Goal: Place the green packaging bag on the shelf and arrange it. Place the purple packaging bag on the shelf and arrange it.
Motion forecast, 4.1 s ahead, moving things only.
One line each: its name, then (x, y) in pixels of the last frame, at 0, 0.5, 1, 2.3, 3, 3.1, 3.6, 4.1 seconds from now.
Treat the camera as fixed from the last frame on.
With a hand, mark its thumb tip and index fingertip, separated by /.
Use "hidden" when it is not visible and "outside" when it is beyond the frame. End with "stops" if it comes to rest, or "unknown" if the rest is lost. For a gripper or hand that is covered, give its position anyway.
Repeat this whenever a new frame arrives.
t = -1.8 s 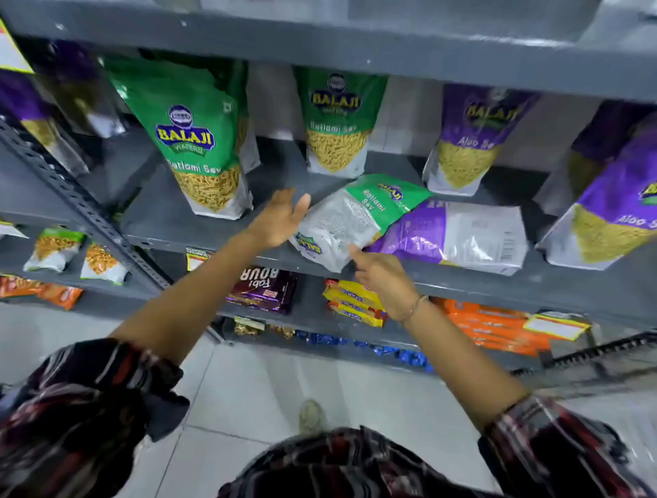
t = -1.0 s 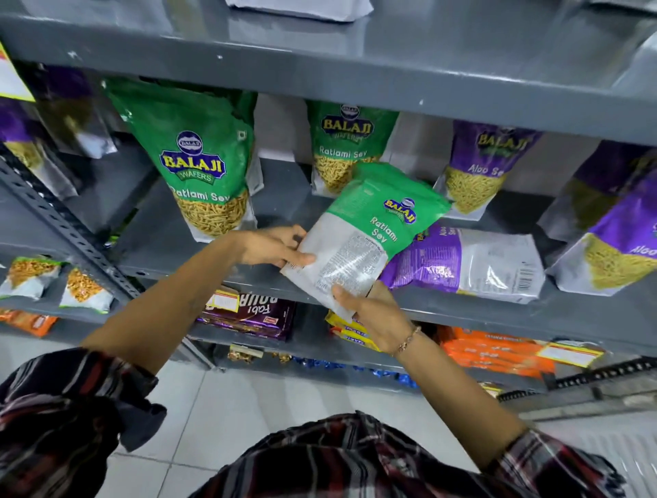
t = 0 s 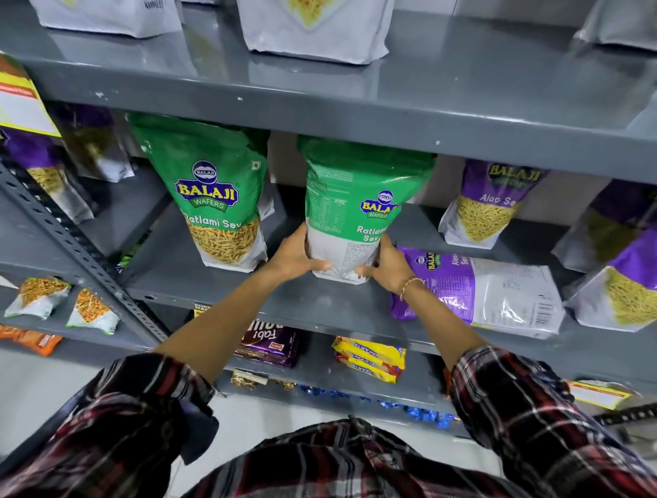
green Ratlami Sev bag: (355, 207) (363, 209) (345, 216) stops
purple Aloo Sev bag: (476, 293) (476, 293) (476, 293) (476, 293) (466, 291) (467, 292) (495, 258) (510, 236)
left hand: (331, 269)/(320, 224) (356, 296)/(345, 266) (332, 277)/(315, 256) (300, 263)/(301, 246) (469, 314)/(462, 323) (471, 311)/(466, 318) (479, 271)/(476, 280) (479, 235)/(460, 248)
right hand: (356, 273)/(370, 240) (380, 267)/(377, 261) (370, 269)/(355, 266) (384, 264)/(394, 245) (509, 266)/(525, 286) (514, 271)/(527, 292) (537, 290)/(537, 278) (519, 275)/(539, 262)

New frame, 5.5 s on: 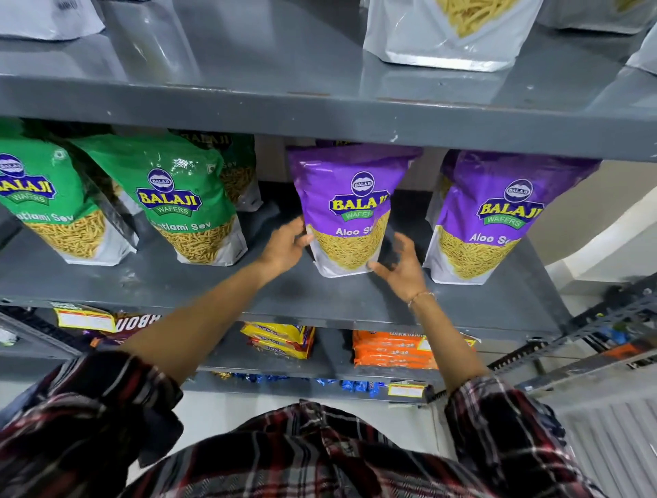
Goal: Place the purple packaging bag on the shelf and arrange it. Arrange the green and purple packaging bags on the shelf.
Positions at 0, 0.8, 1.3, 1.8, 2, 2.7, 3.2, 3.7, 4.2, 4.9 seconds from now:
purple Aloo Sev bag: (349, 209) (352, 215) (354, 244) (353, 250) stops
purple Aloo Sev bag: (497, 216) (497, 216) (497, 216) (497, 216) (497, 216) (487, 221) (500, 250) (494, 273) stops
left hand: (311, 238)/(316, 226) (340, 274)/(325, 238) (335, 302)/(322, 265) (334, 311)/(300, 270) (393, 322)/(390, 315) (461, 281)/(436, 254) (464, 311)/(447, 280) (438, 322)/(429, 310) (221, 284)/(208, 283) (183, 260)/(183, 236)
right hand: (367, 265)/(391, 240) (355, 280)/(374, 250) (354, 312)/(373, 281) (363, 323)/(382, 283) (447, 303)/(458, 292) (494, 288)/(502, 257) (503, 316)/(513, 283) (511, 326)/(512, 327) (247, 297)/(249, 297) (214, 264)/(235, 238)

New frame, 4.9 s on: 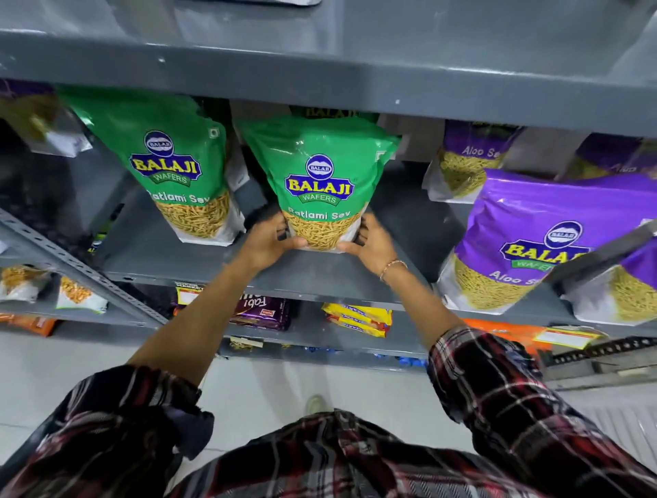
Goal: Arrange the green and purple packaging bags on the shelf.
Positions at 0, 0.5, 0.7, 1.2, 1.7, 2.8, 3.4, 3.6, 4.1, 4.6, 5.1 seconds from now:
green Ratlami Sev bag: (320, 186) (315, 224) (315, 230) stops
purple Aloo Sev bag: (534, 244) (534, 244) (534, 244) (534, 244) (534, 244) (534, 244) (534, 244) (534, 244) (534, 244) (534, 244) (519, 251)
green Ratlami Sev bag: (169, 168) (169, 168) (169, 168) (169, 168) (173, 167) (146, 202) (151, 201) (151, 207) stops
left hand: (308, 244)/(301, 218) (302, 279)/(294, 253) (302, 284)/(295, 258) (183, 247)/(167, 241) (184, 236)/(171, 208) (170, 279)/(146, 231) (175, 281)/(138, 232) (176, 292)/(171, 291) (311, 299)/(299, 259) (306, 293)/(269, 259) (492, 321)/(445, 248)
right hand: (336, 248)/(352, 221) (339, 283)/(354, 255) (338, 289)/(353, 260) (256, 302)/(259, 305) (209, 230)/(227, 212) (157, 209)/(211, 160) (151, 169)/(160, 122) (202, 188)/(212, 147) (286, 170)/(300, 156) (385, 154)/(390, 137) (562, 206)/(560, 183)

